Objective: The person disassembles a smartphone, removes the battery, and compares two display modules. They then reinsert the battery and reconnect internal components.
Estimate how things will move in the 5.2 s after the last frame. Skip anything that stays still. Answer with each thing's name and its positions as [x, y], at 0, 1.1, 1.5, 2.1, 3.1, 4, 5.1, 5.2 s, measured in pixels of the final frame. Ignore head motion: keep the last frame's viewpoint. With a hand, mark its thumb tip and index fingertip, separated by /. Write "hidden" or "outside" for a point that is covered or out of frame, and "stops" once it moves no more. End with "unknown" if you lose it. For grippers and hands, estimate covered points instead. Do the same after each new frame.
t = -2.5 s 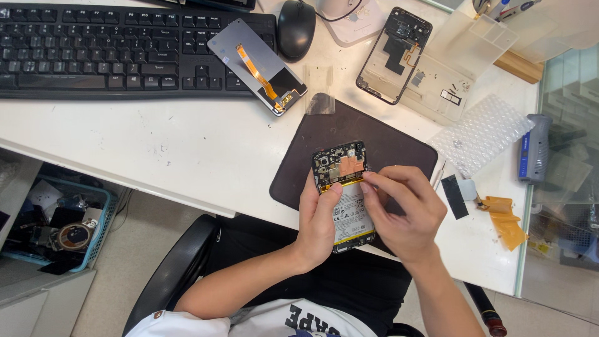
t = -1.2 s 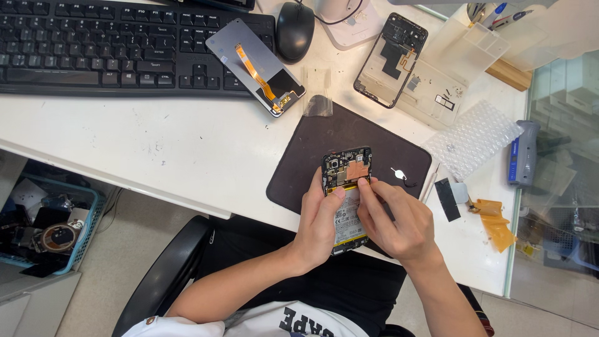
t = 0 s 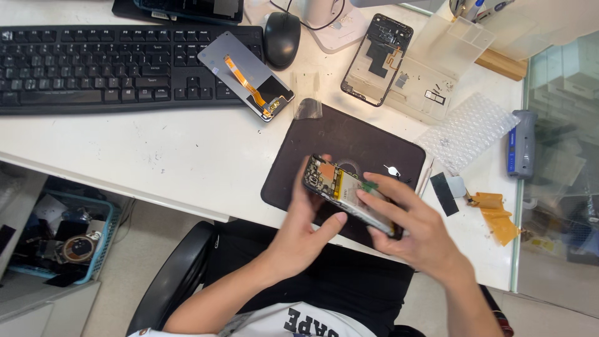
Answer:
opened smartphone chassis: [351, 197] [374, 204] [363, 204] [360, 203] [362, 205] [361, 206] [360, 190] [359, 185]
left hand: [345, 214]/[320, 155] [352, 211]/[352, 196] [353, 214]/[352, 200] [352, 212]/[351, 199] [353, 212]/[351, 202] [353, 213]/[352, 203] [346, 195]/[342, 186] [344, 189]/[340, 182]
right hand: [371, 229]/[360, 192] [373, 217]/[384, 207] [368, 212]/[377, 206] [370, 209]/[376, 205] [370, 210]/[376, 207] [370, 210]/[376, 208] [391, 201]/[388, 189] [390, 196]/[384, 188]

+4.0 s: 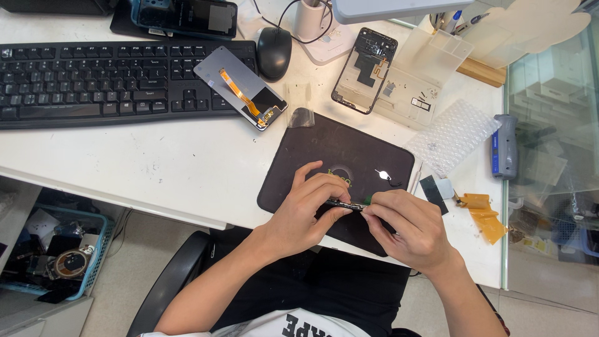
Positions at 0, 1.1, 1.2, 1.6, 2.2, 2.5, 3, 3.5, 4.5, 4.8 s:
opened smartphone chassis: [356, 207] [354, 193] [353, 188] [350, 201] [349, 205] [354, 213] [352, 220] [333, 196] [335, 215] [328, 200]
white phone battery with yellow edges: hidden hidden hidden hidden hidden hidden hidden [337, 205] [333, 228] [329, 210]
display module with silver and red back: hidden [354, 203] [351, 202] [348, 205] [348, 208] [354, 211] [352, 218] hidden hidden hidden
left hand: [348, 214]/[347, 205] [341, 197]/[337, 189] [339, 192]/[335, 185] [330, 179]/[333, 177] [329, 182]/[336, 175] [349, 249]/[346, 176] [349, 252]/[345, 176] [298, 185]/[358, 184] [304, 191]/[358, 214] [299, 179]/[352, 187]
right hand: [365, 211]/[370, 208] [384, 202]/[381, 191] [383, 198]/[377, 190] [381, 189]/[371, 187] [383, 190]/[373, 187] [389, 194]/[374, 196] [375, 220]/[367, 207] [336, 251]/[341, 224] [355, 199]/[356, 191] [342, 216]/[355, 202]

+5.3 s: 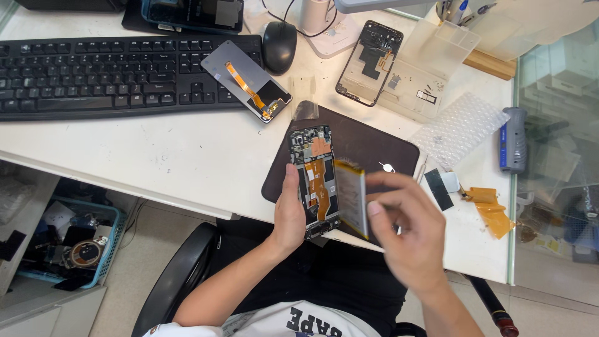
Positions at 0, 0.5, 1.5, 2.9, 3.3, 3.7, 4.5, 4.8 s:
opened smartphone chassis: [315, 183] [325, 215] [345, 222] [348, 214] [350, 214] [337, 191] [403, 154] [358, 174]
white phone battery with yellow edges: [352, 198] [391, 164] [387, 160] stops
left hand: [288, 165]/[330, 165] [295, 182]/[357, 196] [317, 198]/[359, 226] [320, 192]/[363, 209] [324, 190]/[369, 206] [305, 185]/[350, 169] [271, 174]/[320, 176] [274, 183]/[294, 166]
right hand: [379, 203]/[379, 204] [411, 152]/[417, 150] [346, 206]/[351, 196] [354, 208]/[359, 187] [357, 204]/[362, 191] [325, 256]/[373, 178] [382, 212]/[430, 158] [356, 216]/[389, 167]

